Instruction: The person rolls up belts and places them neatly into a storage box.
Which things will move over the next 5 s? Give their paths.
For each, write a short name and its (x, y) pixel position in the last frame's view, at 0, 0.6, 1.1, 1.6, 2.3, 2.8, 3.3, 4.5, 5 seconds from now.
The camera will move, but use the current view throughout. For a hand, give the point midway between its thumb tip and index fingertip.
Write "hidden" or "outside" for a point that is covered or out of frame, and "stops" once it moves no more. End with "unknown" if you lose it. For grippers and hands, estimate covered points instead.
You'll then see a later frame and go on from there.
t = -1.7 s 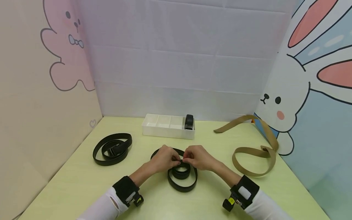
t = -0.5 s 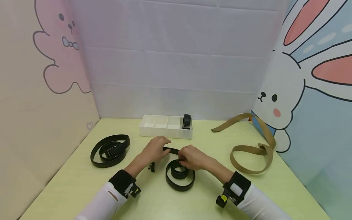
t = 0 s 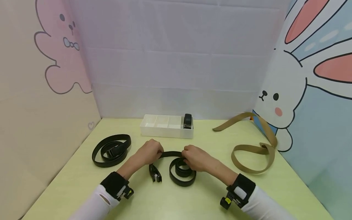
black belt: (179, 167) (178, 156) (183, 163) (182, 162) (183, 168) (184, 168) (183, 168) (182, 172) (185, 171)
left hand: (160, 154) (155, 169) (179, 148) (178, 151) (174, 157) (176, 155) (177, 158) (174, 161) (174, 162)
right hand: (185, 160) (195, 154) (190, 154) (190, 153) (185, 154) (184, 155) (184, 155) (204, 174) (205, 152)

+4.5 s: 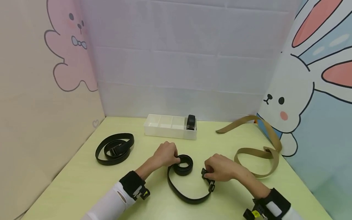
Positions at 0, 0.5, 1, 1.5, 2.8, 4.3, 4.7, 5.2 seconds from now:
left hand: (177, 161) (176, 162) (176, 163) (178, 165) (183, 165) (176, 162) (178, 162) (180, 161)
right hand: (207, 176) (208, 153) (210, 174) (212, 165) (187, 164) (191, 164) (186, 162) (186, 161)

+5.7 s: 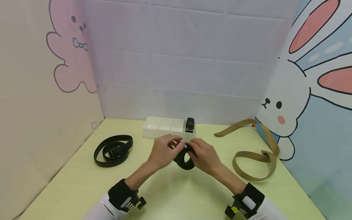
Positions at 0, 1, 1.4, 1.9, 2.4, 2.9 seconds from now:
black belt: (185, 158) (187, 153) (184, 151) (179, 136) (180, 123) (178, 114)
left hand: (183, 143) (183, 149) (182, 148) (176, 136) (177, 124) (176, 116)
right hand: (188, 148) (189, 143) (188, 142) (185, 138) (182, 124) (179, 114)

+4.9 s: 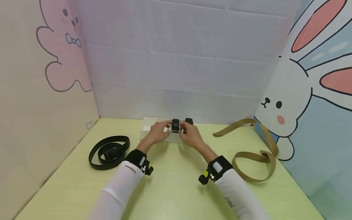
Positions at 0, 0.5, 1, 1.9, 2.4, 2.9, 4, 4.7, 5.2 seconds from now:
black belt: (109, 153) (109, 153) (109, 153) (122, 156) (154, 166) (171, 161) (175, 162) (175, 165) (175, 167)
left hand: (171, 126) (145, 131) (98, 141) (110, 154) (145, 158) (157, 153) (174, 158) stops
right hand: (179, 128) (165, 146) (123, 155) (129, 155) (160, 166) (188, 166) (203, 168) (202, 161) (193, 173)

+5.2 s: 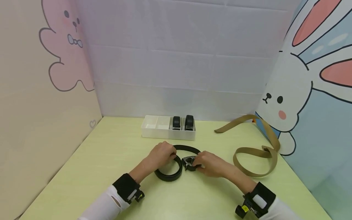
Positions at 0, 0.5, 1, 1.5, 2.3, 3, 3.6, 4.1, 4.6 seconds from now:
black belt: (176, 163) (174, 166) (180, 159) (181, 159) (187, 162) (186, 165) (186, 167) (190, 169) (191, 169)
left hand: (174, 157) (174, 162) (173, 161) (178, 158) (174, 162) stops
right hand: (194, 169) (192, 174) (186, 178) (188, 145) (210, 150) (181, 142) (182, 144) (210, 144) (206, 147)

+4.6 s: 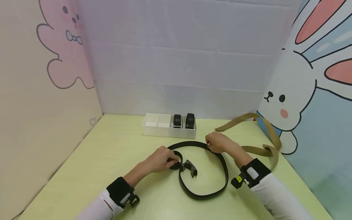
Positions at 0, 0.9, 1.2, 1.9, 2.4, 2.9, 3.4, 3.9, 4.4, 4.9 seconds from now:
black belt: (191, 168) (192, 171) (192, 170) (192, 169) (191, 169) (191, 167) (180, 162) (179, 161) (182, 158) (183, 162)
left hand: (177, 162) (176, 164) (174, 162) (173, 161) (174, 160) (178, 169) (151, 156) (154, 145) (187, 178) (186, 168)
right hand: (207, 146) (177, 164) (177, 164) (178, 162) (176, 160) (183, 158) (195, 162) (196, 166) (191, 167) (191, 169)

